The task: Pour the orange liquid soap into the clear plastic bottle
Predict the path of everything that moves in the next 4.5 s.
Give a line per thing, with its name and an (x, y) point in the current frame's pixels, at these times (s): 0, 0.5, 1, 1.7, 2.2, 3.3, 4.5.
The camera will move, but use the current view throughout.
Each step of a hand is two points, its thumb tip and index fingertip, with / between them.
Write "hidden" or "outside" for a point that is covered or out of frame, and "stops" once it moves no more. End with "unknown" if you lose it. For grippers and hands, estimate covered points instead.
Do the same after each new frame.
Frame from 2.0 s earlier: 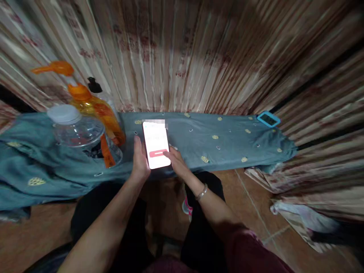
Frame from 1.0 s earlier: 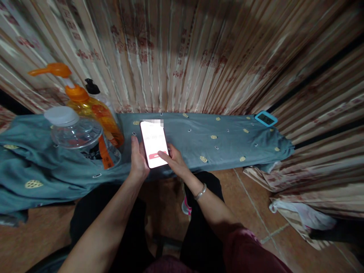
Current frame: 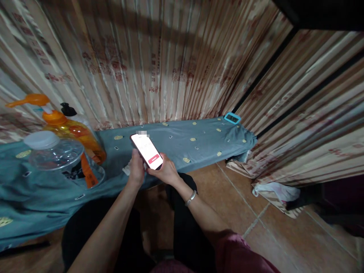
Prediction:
smartphone: (147, 151) (177, 148) (209, 140) (221, 138) (220, 138) (213, 138) (213, 138)
large clear plastic bottle: (67, 163) (67, 163) (67, 163) (67, 163) (67, 163) hidden (86, 165)
white bottle cap: (42, 140) (42, 140) (42, 140) (42, 140) (42, 140) hidden (72, 144)
white paper tissue: (127, 169) (127, 169) (127, 169) (127, 169) (127, 169) (135, 163) (145, 163)
left hand: (131, 146)/(146, 147) (151, 148)/(158, 149) (138, 149)/(148, 150) (134, 157)/(142, 156) (133, 166)/(130, 156) unknown
right hand: (142, 174)/(152, 157) (169, 164)/(178, 151) (205, 150)/(208, 148) (218, 145)/(223, 144) (215, 144)/(221, 141) (137, 157)/(141, 157) (137, 171)/(137, 156)

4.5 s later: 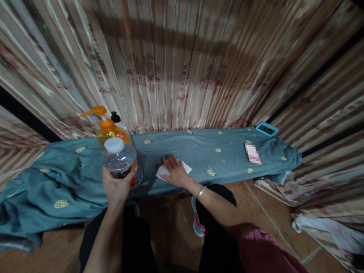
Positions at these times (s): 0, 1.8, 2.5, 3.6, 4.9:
white bottle cap: (114, 145) hidden (112, 143) (112, 143) (190, 167)
left hand: (137, 165)/(115, 159) (139, 164)/(121, 155) (138, 164)/(119, 154) (138, 165)/(123, 158) unknown

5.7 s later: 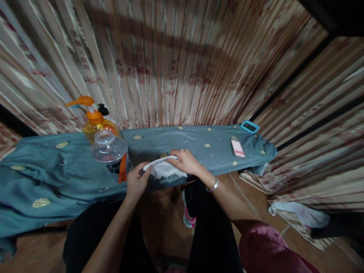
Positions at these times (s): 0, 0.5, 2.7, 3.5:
white paper tissue: (164, 167) (161, 162) (170, 158) (170, 158)
orange soap bottle: (98, 128) (98, 128) (153, 147) (154, 148)
orange pump dispenser head: (90, 109) (90, 109) (158, 126) (159, 126)
left hand: (152, 166)/(151, 164) (151, 159)/(144, 152) (160, 155)/(144, 145) (162, 155)/(145, 145)

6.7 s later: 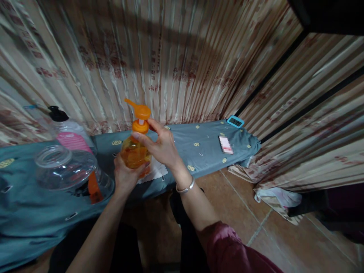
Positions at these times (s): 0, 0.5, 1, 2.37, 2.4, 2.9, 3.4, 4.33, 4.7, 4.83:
large clear plastic bottle: (74, 174) (74, 174) (74, 174) (74, 174) (74, 174) (74, 174) (94, 177) (135, 181) (162, 167) (169, 163)
orange pump dispenser head: (141, 121) (167, 110) (216, 106) (179, 152) (179, 152) (180, 154) (200, 167) stops
right hand: (118, 137)/(137, 126) (143, 119)/(155, 117) (191, 110)/(201, 113) (179, 158)/(181, 153) (179, 158)/(181, 153) (179, 159)/(178, 150) (135, 195)/(135, 178) (169, 186)/(142, 189) (182, 182)/(159, 179) (187, 179)/(165, 176)

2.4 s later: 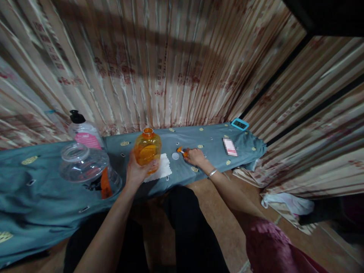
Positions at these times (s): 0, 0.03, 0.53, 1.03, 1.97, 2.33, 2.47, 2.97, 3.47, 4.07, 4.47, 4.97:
large clear plastic bottle: (90, 170) (90, 170) (90, 170) (108, 172) (143, 176) (167, 166) (174, 162) (181, 159) (178, 159) (181, 160) (183, 161) (184, 161)
orange pump dispenser head: (183, 152) (183, 153) (184, 155) (202, 164) stops
left hand: (155, 160)/(139, 147) (155, 160)/(139, 147) (150, 176)/(129, 164) unknown
right hand: (183, 159)/(185, 154) (183, 159)/(185, 154) (183, 160)/(182, 151) (142, 192)/(142, 176) (173, 184)/(147, 186) (185, 181)/(164, 178) (191, 178)/(169, 176) (198, 173)/(184, 172) (195, 173)/(186, 172) (199, 172)/(191, 172) (200, 173)/(194, 172) (202, 173)/(197, 172)

